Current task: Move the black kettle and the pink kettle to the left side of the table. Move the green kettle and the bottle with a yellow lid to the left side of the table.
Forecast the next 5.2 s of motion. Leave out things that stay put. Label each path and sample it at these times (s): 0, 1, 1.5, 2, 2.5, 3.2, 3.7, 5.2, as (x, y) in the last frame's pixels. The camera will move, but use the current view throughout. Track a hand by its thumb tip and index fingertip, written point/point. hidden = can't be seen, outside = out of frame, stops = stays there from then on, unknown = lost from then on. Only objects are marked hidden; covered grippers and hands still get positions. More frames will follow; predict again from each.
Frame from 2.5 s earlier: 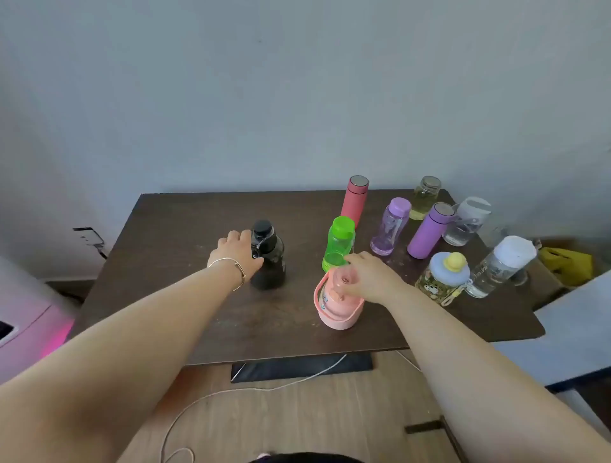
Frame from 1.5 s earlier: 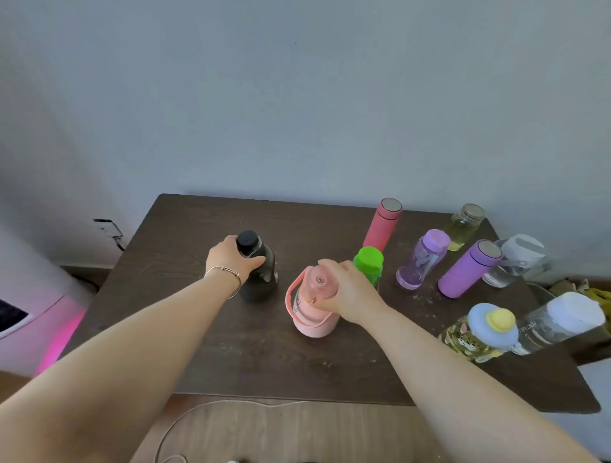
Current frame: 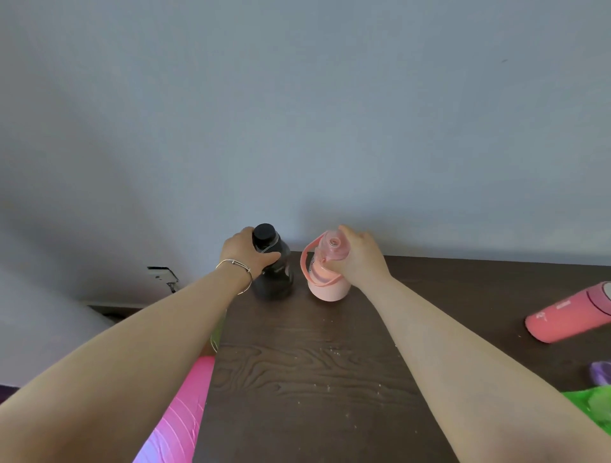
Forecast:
green plastic bottle: (592, 405) (592, 405) (592, 405) (592, 405) (592, 405) (592, 405) (595, 415) (450, 395)
patterned bottle with blue and yellow lid: outside outside outside outside outside outside outside (580, 435)
left hand: (276, 253)/(261, 240) (277, 252)/(258, 231) (286, 285)/(272, 241) (356, 343)/(352, 286) (523, 432)/(513, 359) outside outside (500, 430)/(449, 379)
right hand: (320, 260)/(337, 234) (313, 264)/(326, 231) (351, 284)/(352, 248) (428, 348)/(442, 306) outside outside outside outside

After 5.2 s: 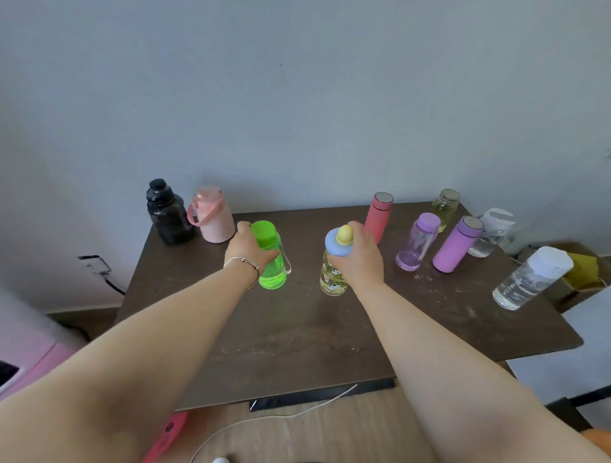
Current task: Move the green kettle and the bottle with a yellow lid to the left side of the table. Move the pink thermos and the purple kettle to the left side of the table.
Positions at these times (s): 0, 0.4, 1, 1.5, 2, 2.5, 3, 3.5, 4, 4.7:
green plastic bottle: (269, 255) (179, 250) (155, 250) (162, 245) (164, 244) (159, 242) stops
patterned bottle with blue and yellow lid: (337, 260) (252, 249) (214, 242) (205, 239) stops
left hand: (277, 251)/(251, 231) (179, 245)/(155, 228) (154, 243)/(131, 229) (161, 239)/(142, 225) (163, 239)/(145, 211) (188, 239)/(182, 204) (250, 258)/(248, 221) (338, 278)/(332, 239) (362, 253)/(358, 217) (384, 219)/(374, 194)
right hand: (334, 255)/(347, 229) (239, 242)/(254, 217) (200, 236)/(213, 213) (191, 235)/(202, 210) (193, 242)/(208, 212) (223, 240)/(235, 209) (299, 260)/(315, 229) (401, 284)/(418, 252) (420, 255)/(439, 229) (418, 229)/(438, 218)

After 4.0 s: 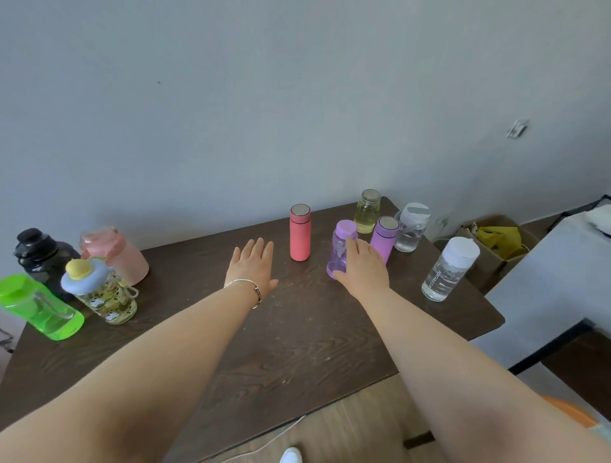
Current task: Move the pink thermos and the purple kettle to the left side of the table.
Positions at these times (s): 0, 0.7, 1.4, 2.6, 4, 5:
pink thermos: (300, 232) (302, 232) (294, 246) (119, 333) (57, 352) (57, 351)
translucent purple bottle: (341, 248) (341, 249) (338, 245) (179, 316) (91, 336) (96, 334)
left hand: (276, 277)/(267, 238) (304, 232)/(291, 207) (303, 234)/(286, 225) (96, 334)/(73, 323) (10, 352)/outside (46, 361)/(32, 315)
right hand: (335, 269)/(351, 238) (338, 238)/(356, 223) (331, 238)/(349, 224) (155, 318)/(182, 292) (61, 343)/(90, 308) (107, 348)/(116, 308)

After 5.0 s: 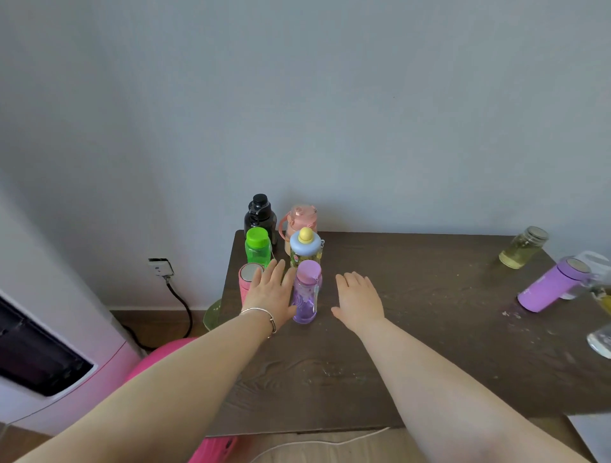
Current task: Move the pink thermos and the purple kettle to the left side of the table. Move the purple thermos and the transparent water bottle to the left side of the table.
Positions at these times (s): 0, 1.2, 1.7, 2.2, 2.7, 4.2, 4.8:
purple thermos: (553, 284) (553, 284) (553, 284) (550, 288) (548, 289) (439, 342) (294, 346)
transparent water bottle with white lid: (601, 340) (601, 340) (601, 340) outside (609, 333) (505, 339) (374, 344)
left hand: (298, 302)/(292, 263) (553, 346)/(545, 302) (568, 307)/(562, 271) (573, 287)/(569, 255) (581, 286)/(566, 262) (481, 347)/(451, 317) (308, 351)/(288, 320)
right hand: (332, 305)/(339, 275) outside outside outside outside (539, 347)/(556, 318) (372, 349)/(398, 318)

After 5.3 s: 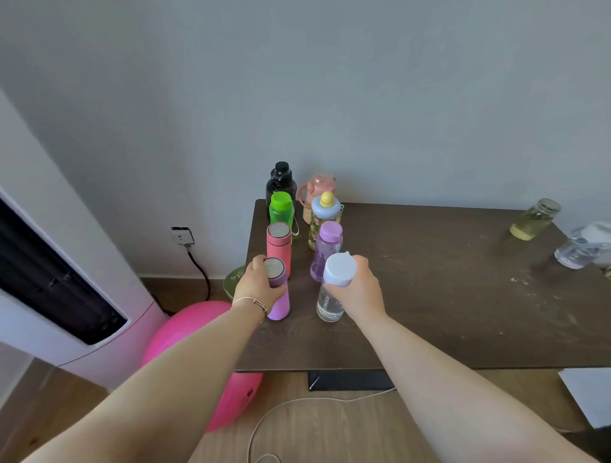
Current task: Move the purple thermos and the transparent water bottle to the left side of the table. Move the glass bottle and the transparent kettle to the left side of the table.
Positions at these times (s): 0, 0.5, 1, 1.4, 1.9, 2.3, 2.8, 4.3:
left hand: (284, 286)/(267, 263) (290, 283)/(272, 259) (292, 285)/(276, 255) (289, 287)/(275, 253) (335, 286)/(330, 243) (400, 287)/(397, 245) (523, 300)/(524, 260) (557, 219)/(551, 196)
right hand: (325, 285)/(351, 259) (319, 283)/(345, 257) (320, 287)/(344, 260) (325, 290)/(348, 254) (371, 294)/(378, 256) (448, 295)/(461, 261) (606, 324)/outside (600, 237)/outside

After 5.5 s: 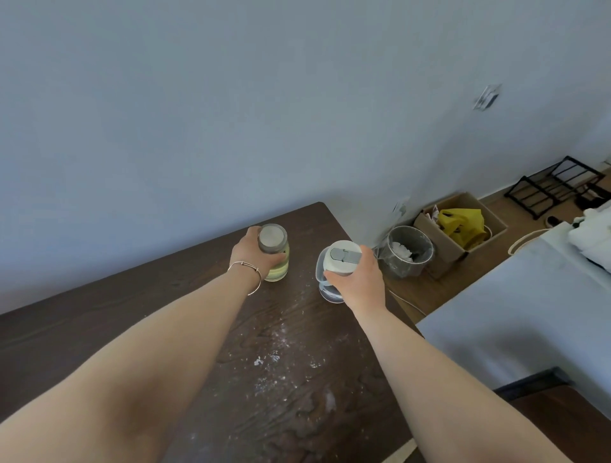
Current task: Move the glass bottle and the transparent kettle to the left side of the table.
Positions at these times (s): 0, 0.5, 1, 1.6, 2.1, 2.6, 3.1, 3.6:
yellowish glass bottle with metal lid: (274, 252) (222, 322) (160, 449) outside outside outside outside outside
transparent kettle with grey-white lid: (339, 270) (310, 338) (287, 452) outside outside outside outside outside
left hand: (287, 252)/(268, 232) (233, 327)/(213, 295) outside/(138, 424) outside outside outside outside outside
right hand: (324, 270)/(356, 246) (290, 342)/(339, 305) outside/(315, 404) outside outside outside outside outside

